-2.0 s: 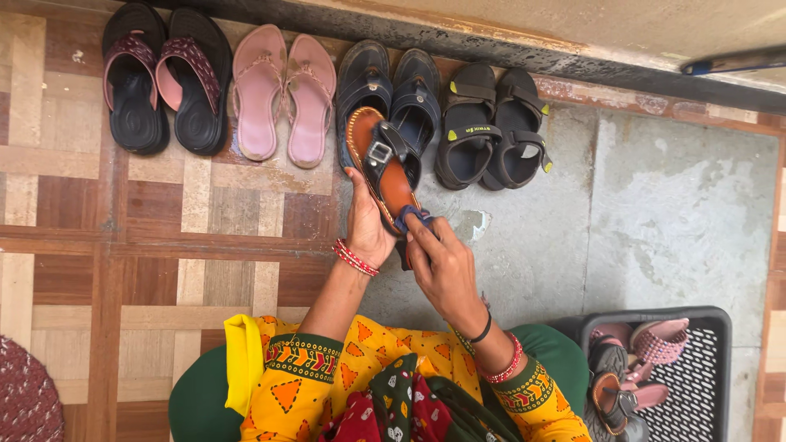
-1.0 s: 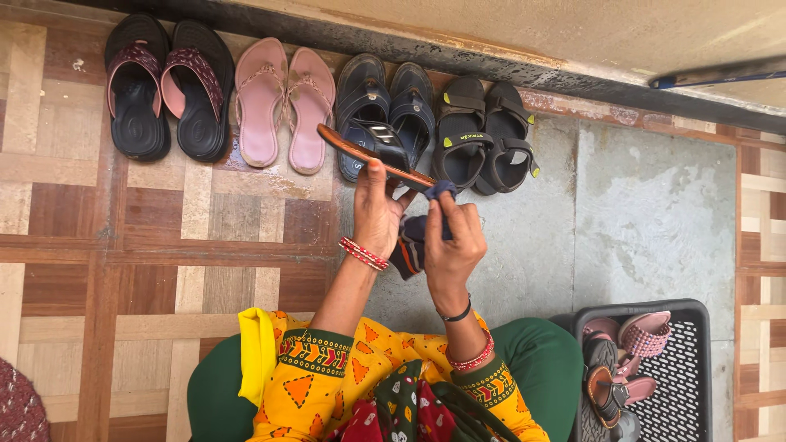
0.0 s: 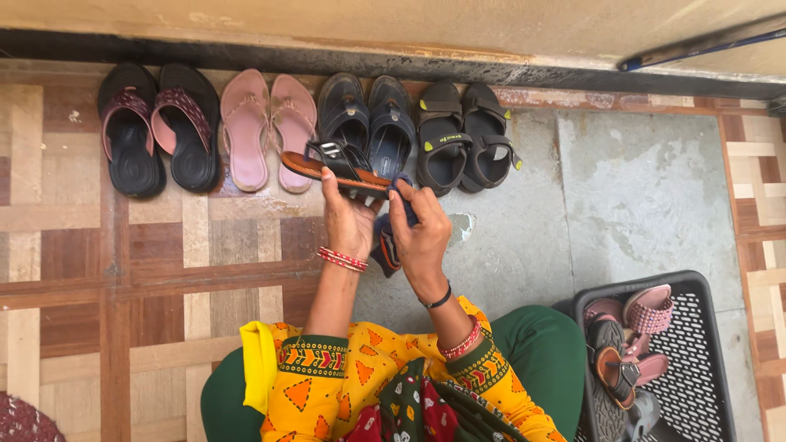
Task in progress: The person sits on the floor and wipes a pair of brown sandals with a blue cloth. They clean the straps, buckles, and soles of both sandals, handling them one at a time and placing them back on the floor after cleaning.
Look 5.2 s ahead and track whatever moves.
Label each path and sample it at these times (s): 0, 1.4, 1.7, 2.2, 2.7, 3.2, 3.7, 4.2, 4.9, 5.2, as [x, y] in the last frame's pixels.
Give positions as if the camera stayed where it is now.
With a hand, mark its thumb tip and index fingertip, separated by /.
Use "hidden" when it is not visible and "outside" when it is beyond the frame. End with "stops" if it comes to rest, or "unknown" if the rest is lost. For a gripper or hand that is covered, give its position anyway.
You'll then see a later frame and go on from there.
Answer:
brown sandal with black buckled strap: [340, 169] [354, 172] [361, 172] [340, 162] [302, 158] [309, 165] [312, 156] [342, 175] [370, 177] [382, 184]
blue cloth: [389, 226] [385, 216] [391, 186] [387, 207] [357, 195] [364, 196] [363, 186] [382, 213] [421, 218] [407, 176]
left hand: [322, 175]/[350, 170] [325, 167]/[370, 166] [345, 170]/[378, 164] [373, 183]/[370, 173] [333, 173]/[324, 159] [338, 179]/[330, 160] [340, 173]/[327, 148] [368, 195]/[367, 183] [320, 177]/[385, 182] [346, 170]/[395, 193]
right hand: [394, 195]/[399, 183] [387, 225]/[385, 210] [393, 192]/[393, 177] [544, 231]/[548, 220] [562, 342]/[597, 306] [551, 332]/[576, 297] [557, 340]/[576, 306] [516, 269]/[527, 235] [422, 185]/[425, 162] [414, 175]/[414, 151]

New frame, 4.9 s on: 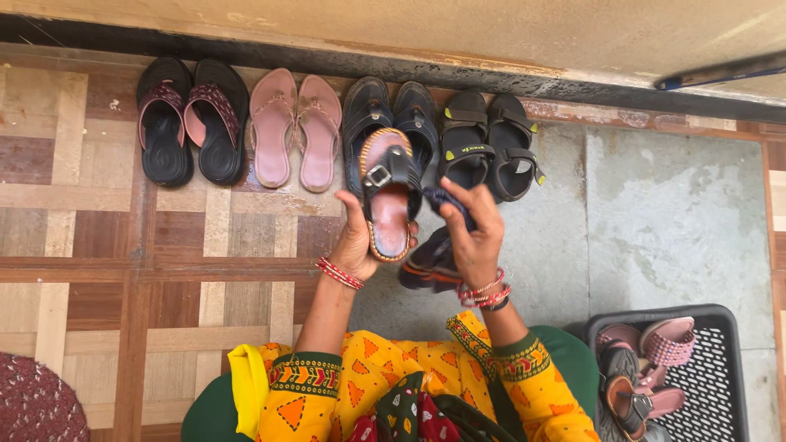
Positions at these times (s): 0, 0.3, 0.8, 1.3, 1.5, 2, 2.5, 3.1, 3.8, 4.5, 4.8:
brown sandal with black buckled strap: [389, 194] [401, 201] [404, 204] [406, 209] [413, 214] [410, 205] [409, 195] stops
blue cloth: [438, 239] [427, 197] [425, 201] [429, 217] [443, 201] [427, 202] [415, 206] [426, 198] [434, 209] [423, 217] [415, 207]
left hand: [339, 192]/[405, 198] [366, 185]/[414, 209] [378, 186]/[416, 207] [388, 192]/[418, 219] [400, 200]/[420, 228] [394, 199]/[412, 221] [388, 194]/[399, 214] [380, 192]/[390, 186] [390, 195]/[395, 182] [379, 187]/[403, 207] [377, 189]/[405, 216]
right hand: [441, 206]/[446, 183] [434, 196]/[435, 172] [434, 205]/[430, 188] [434, 211]/[429, 195] [449, 197]/[444, 180] [428, 212]/[425, 195] [418, 219]/[414, 197] [417, 217]/[413, 197] [446, 202]/[434, 187] [440, 194]/[436, 180] [418, 213]/[416, 193]

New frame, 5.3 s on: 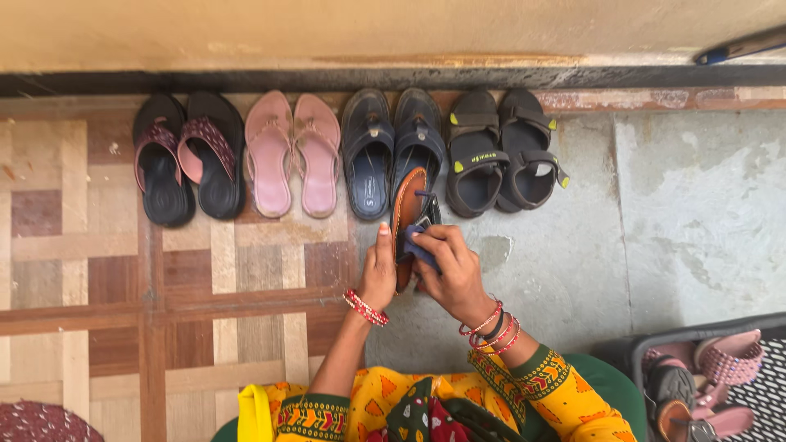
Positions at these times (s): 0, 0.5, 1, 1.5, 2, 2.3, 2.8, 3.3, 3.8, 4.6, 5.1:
brown sandal with black buckled strap: [411, 225] [410, 240] [415, 249] [411, 245] [411, 248] [412, 247] [390, 232] [393, 234] [374, 227] [390, 227] [398, 234]
blue cloth: [419, 244] [450, 225] [457, 229] [443, 229] [448, 230] [445, 232] [430, 247] [426, 251] [417, 261] [423, 253] [440, 239]
left hand: [381, 227]/[415, 251] [374, 232]/[417, 246] [381, 234]/[429, 252] [381, 232]/[425, 248] [383, 231]/[425, 250] [383, 231]/[425, 248] [362, 229]/[405, 236] [367, 232]/[402, 236] [326, 231]/[394, 230] [371, 228]/[405, 238] [386, 237]/[406, 247]
right hand: [421, 255]/[419, 233] [450, 225]/[454, 207] [448, 227]/[450, 211] [451, 230]/[444, 216] [453, 236]/[440, 223] [453, 238]/[438, 224] [427, 249]/[428, 231] [420, 250]/[419, 233] [420, 253]/[415, 239] [412, 284]/[391, 275] [424, 259]/[409, 249]

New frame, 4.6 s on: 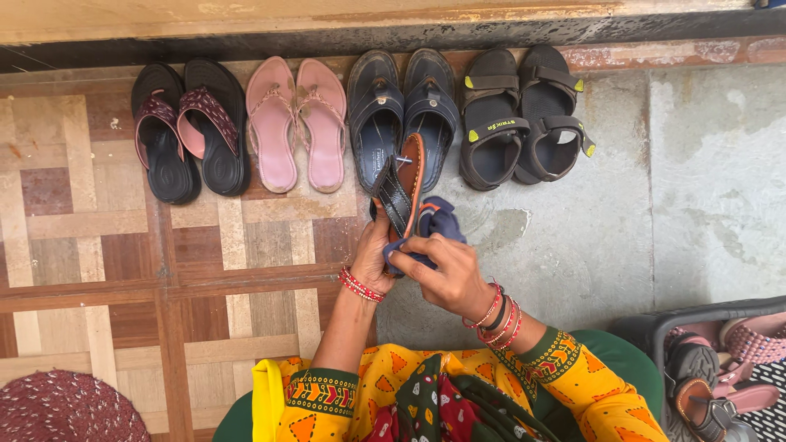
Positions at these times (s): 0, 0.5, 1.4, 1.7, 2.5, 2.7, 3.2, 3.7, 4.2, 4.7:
brown sandal with black buckled strap: [399, 199] [409, 206] [409, 210] [426, 225] [430, 241] [444, 253] [432, 249] [427, 247] [421, 249] [428, 258]
blue cloth: [432, 228] [451, 212] [446, 219] [471, 210] [487, 210] [474, 194] [491, 215] [484, 205] [482, 214] [491, 228]
left hand: [378, 200]/[416, 210] [395, 210]/[417, 219] [401, 211]/[422, 219] [414, 219]/[430, 235] [418, 239]/[432, 241] [430, 247]/[443, 249] [418, 241]/[433, 246] [412, 240]/[427, 242] [409, 242]/[423, 242] [413, 254]/[425, 247]
right hand: [421, 260]/[397, 253] [434, 234]/[416, 224] [437, 238]/[418, 228] [487, 194]/[472, 178] [495, 191]/[483, 181] [488, 191]/[480, 184] [499, 199]/[487, 199] [497, 209]/[479, 205] [480, 215]/[469, 209] [486, 203]/[480, 205]

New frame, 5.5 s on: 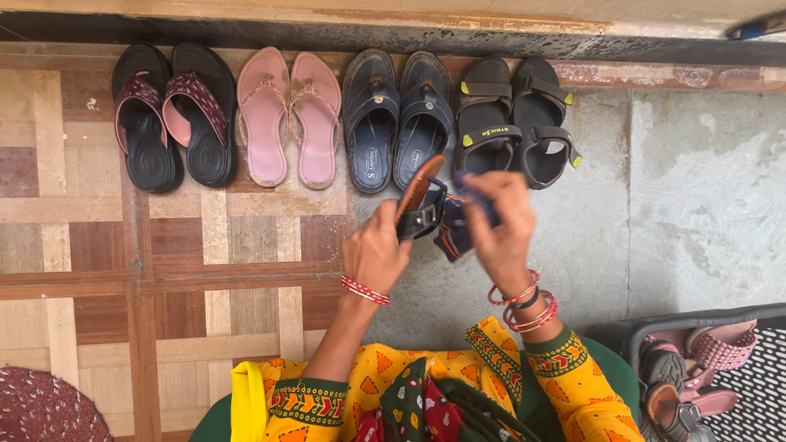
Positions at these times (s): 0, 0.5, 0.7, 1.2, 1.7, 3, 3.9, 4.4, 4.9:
brown sandal with black buckled strap: [418, 206] [431, 217] [427, 210] [425, 212] [419, 203] [427, 198] [420, 193] [427, 197] [429, 200]
blue cloth: [462, 221] [458, 207] [427, 212] [435, 210] [431, 213] [447, 218] [456, 212] [459, 209] [459, 206]
left hand: [406, 233]/[393, 211] [407, 241]/[405, 230] [406, 234]/[403, 227] [411, 242]/[399, 225] [414, 234]/[401, 215] [418, 211]/[416, 201] [421, 214]/[406, 195] [430, 219]/[411, 198] [433, 221]/[413, 199]
right hand: [468, 199]/[468, 182] [459, 199]/[457, 179] [434, 227]/[422, 210] [446, 213]/[441, 196] [434, 229]/[432, 201] [468, 209]/[456, 182] [450, 216]/[441, 207] [461, 213]/[448, 206] [457, 207]/[448, 200]

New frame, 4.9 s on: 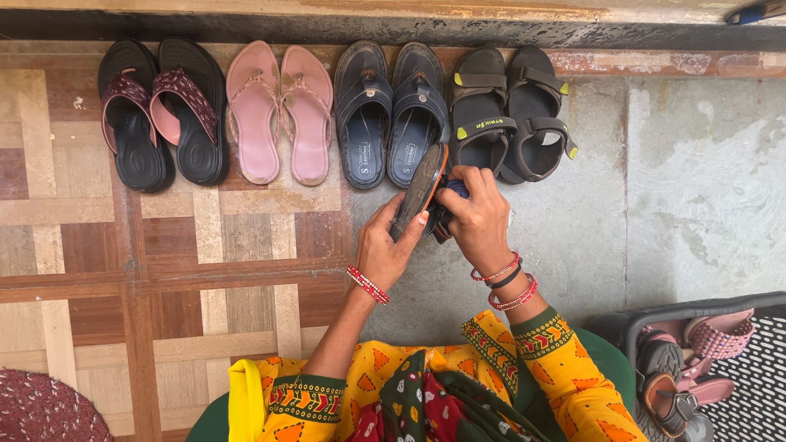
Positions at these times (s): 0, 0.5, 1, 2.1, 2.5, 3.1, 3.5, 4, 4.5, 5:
brown sandal with black buckled strap: [421, 195] [420, 192] [388, 193] [414, 196] [431, 205] [439, 216] [416, 228] [411, 228] [408, 217] [387, 260]
blue cloth: [452, 200] [463, 205] [408, 233] [447, 217] [448, 216] [477, 196] [446, 210] [444, 229] [464, 210] [440, 216]
left hand: [426, 216]/[405, 194] [425, 216]/[398, 189] [376, 194]/[391, 195] [370, 209]/[365, 175] [431, 234]/[386, 173] [421, 243]/[396, 182] [437, 257]/[419, 190] [437, 244]/[414, 186] [407, 232]/[403, 181] [372, 206]/[408, 216]
right hand: [449, 201]/[441, 194] [488, 185]/[473, 171] [428, 231]/[408, 207] [416, 249]/[391, 231] [463, 206]/[447, 190] [476, 176]/[472, 165] [437, 210]/[434, 195] [452, 241]/[439, 239] [474, 196]/[472, 180] [456, 216]/[434, 192]

